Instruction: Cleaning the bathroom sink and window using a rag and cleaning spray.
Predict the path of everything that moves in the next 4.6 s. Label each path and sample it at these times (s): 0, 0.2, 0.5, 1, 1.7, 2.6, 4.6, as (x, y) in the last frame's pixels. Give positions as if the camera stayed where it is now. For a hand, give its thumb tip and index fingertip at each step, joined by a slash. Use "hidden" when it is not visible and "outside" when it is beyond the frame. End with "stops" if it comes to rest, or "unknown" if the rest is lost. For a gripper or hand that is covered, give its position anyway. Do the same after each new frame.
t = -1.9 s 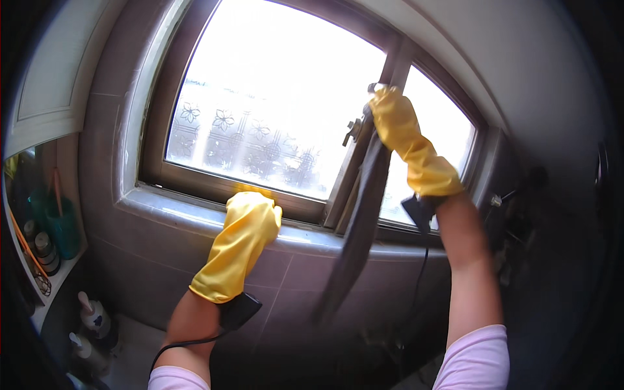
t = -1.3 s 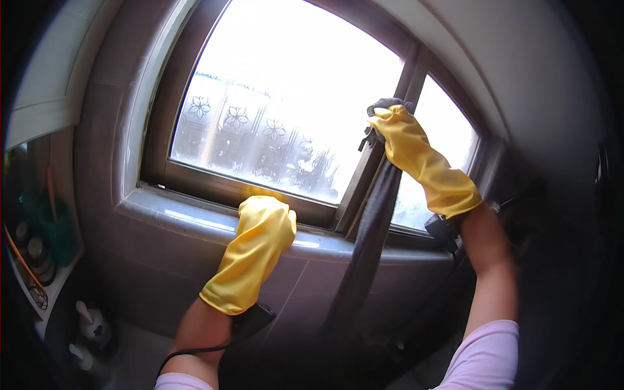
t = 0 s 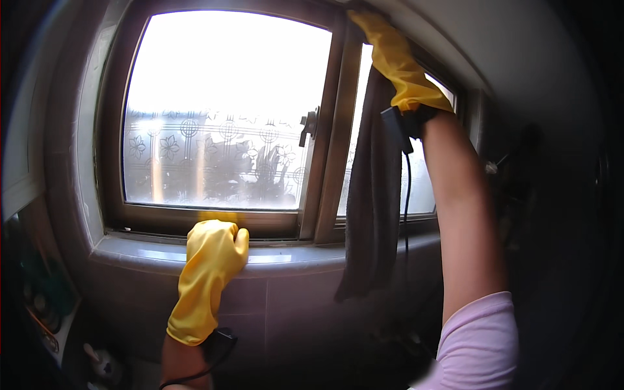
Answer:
dark gray rag: (372, 180) (398, 200) (408, 36) (322, 179) (352, 161) (443, 215) (450, 245)
left hand: (242, 231)/(232, 241) (243, 232)/(233, 236) (243, 230)/(231, 234) (237, 232)/(226, 237) (237, 228)/(228, 237) (223, 230)/(214, 236) (224, 222)/(212, 235)
right hand: (379, 37)/(357, 15) (439, 74)/(440, 67) (401, 49)/(396, 27) (327, 95)/(307, 73) (347, 47)/(343, 23) (461, 123)/(461, 111) (458, 186)/(453, 181)

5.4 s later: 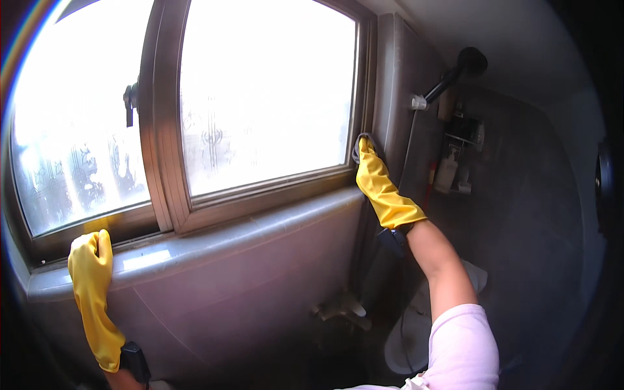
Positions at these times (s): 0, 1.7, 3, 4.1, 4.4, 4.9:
dark gray rag: (369, 210) (371, 234) (300, 252) (261, 272) (284, 188) (260, 273)
left hand: (99, 232)/(98, 250) (103, 226)/(99, 236) (93, 228)/(91, 235) (95, 227)/(94, 245) (100, 226)/(96, 239) (104, 225)/(102, 238)
right hand: (361, 159)/(361, 139) (364, 179)/(361, 171) (293, 198)/(290, 182) (241, 207)/(229, 199) (227, 195)/(222, 183) (223, 219)/(218, 206)

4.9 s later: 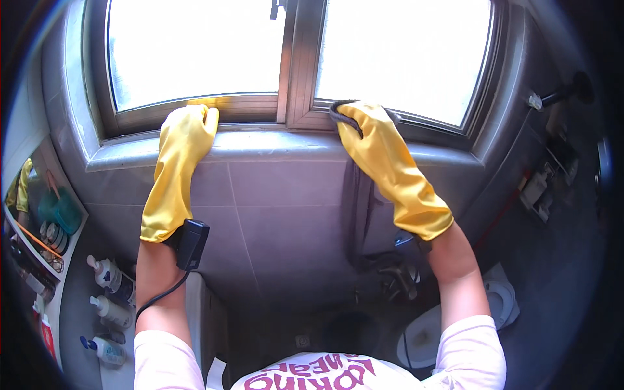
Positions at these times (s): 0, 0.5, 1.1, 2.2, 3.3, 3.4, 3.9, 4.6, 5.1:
dark gray rag: (357, 190) (343, 189) (318, 191) (295, 161) (299, 183) (311, 186) (416, 155) (423, 158) (423, 165)
brown-framed sliding window screen: (405, 41) (405, 41) (405, 41) (405, 41) (405, 41) (405, 41) (415, 36) (306, 9) (260, 11)
left hand: (211, 109)/(203, 122) (210, 112)/(202, 126) (212, 110)/(206, 124) (216, 112)/(213, 127) (213, 115)/(209, 132) (212, 117)/(207, 132) (320, 68)/(273, 41) (179, 60)/(165, 59) (145, 92)/(123, 89)
right hand: (342, 128)/(338, 117) (344, 130)/(345, 130) (282, 136)/(277, 129) (300, 62)/(298, 55) (303, 156)/(304, 137) (322, 155)/(324, 139) (430, 151)/(434, 147) (431, 156)/(436, 153) (453, 87)/(450, 92)

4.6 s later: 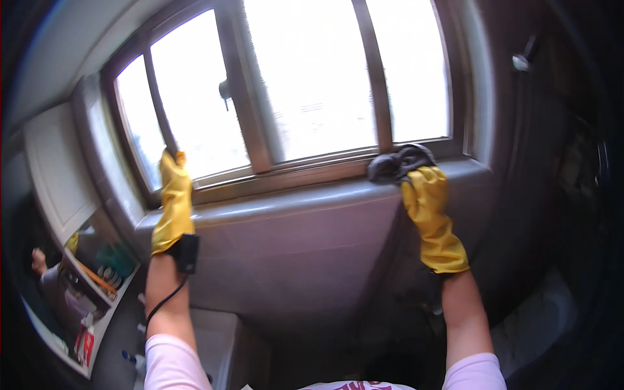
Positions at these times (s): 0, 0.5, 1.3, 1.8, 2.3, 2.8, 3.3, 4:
dark gray rag: (398, 185) (402, 192) (375, 213) (368, 190) (370, 195) (359, 213) (333, 254) (365, 222)
brown-framed sliding window screen: (261, 83) (234, 94) (240, 103) (247, 101) (248, 103) (238, 118) stops
left hand: (185, 149)/(177, 149) (170, 174)/(154, 172) (168, 179)/(154, 177) (170, 181)/(157, 177) (173, 179)/(160, 176) (269, 237)/(256, 216) (313, 234)/(323, 229) (189, 173)/(163, 166)
right hand: (406, 181)/(411, 176) (405, 99)/(409, 105) (349, 140)/(344, 130) (340, 106)/(334, 95) (344, 109)/(340, 98) (342, 128)/(343, 118) (378, 228)/(383, 199) (332, 163)/(331, 146)

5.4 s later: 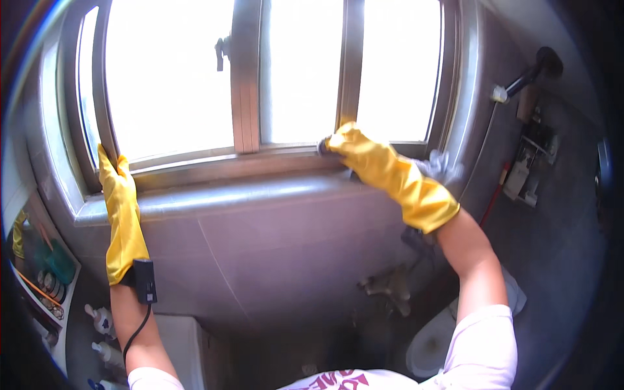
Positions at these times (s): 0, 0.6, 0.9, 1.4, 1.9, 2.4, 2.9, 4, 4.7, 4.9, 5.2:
dark gray rag: (437, 171) (357, 85) (348, 100) (331, 72) (213, 88) (176, 163) (174, 212) (343, 210) (321, 216) (323, 216) (340, 216)
brown-framed sliding window screen: (226, 68) (230, 53) (218, 55) (227, 54) (242, 46) (255, 44) (248, 54) (204, 75) (165, 75) (167, 70) (167, 70)
left hand: (123, 158)/(105, 145) (127, 162)/(107, 145) (125, 165)/(103, 149) (134, 162)/(112, 143) (142, 156)/(115, 139) (153, 150)/(135, 140) (136, 159)/(123, 154) (105, 167)/(89, 157) (80, 175)/(66, 174) stops
right hand: (345, 147)/(328, 137) outside outside outside outside (139, 121)/(123, 121) (130, 145)/(118, 142) (354, 130)/(352, 111) (306, 155)/(289, 135) (337, 149)/(321, 133) (339, 137)/(330, 128)

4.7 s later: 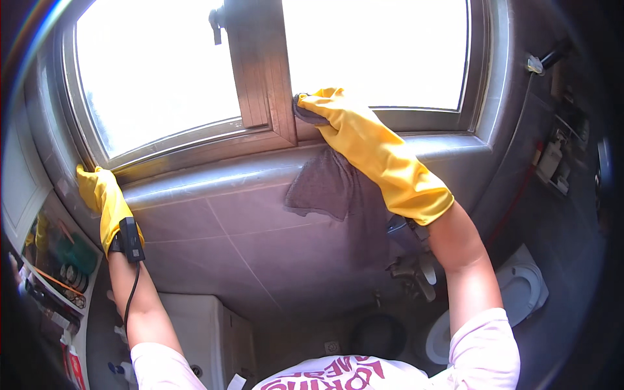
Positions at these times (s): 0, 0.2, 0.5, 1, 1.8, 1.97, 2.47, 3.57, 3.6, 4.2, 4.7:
dark gray rag: (339, 190) (342, 190) (361, 190) (388, 170) (433, 169) (454, 152) (456, 119) (428, 36) (432, 43) (463, 131) (439, 132)
left hand: (94, 167)/(80, 168) (96, 166)/(82, 167) (94, 166)/(82, 167) (97, 175)/(84, 169) (157, 153)/(149, 129) (160, 152)/(152, 126) (159, 160)/(148, 134) (165, 159)/(153, 133) (165, 159)/(154, 132) (161, 154)/(149, 130) (160, 152)/(148, 128)
right hand: (321, 122)/(300, 101) (355, 115)/(336, 98) (357, 101)/(347, 91) (429, 108)/(426, 98) (466, 102)/(469, 91) (464, 80)/(469, 74) (461, 38)/(463, 31) outside outside (387, 110)/(361, 103) (444, 112)/(447, 97)

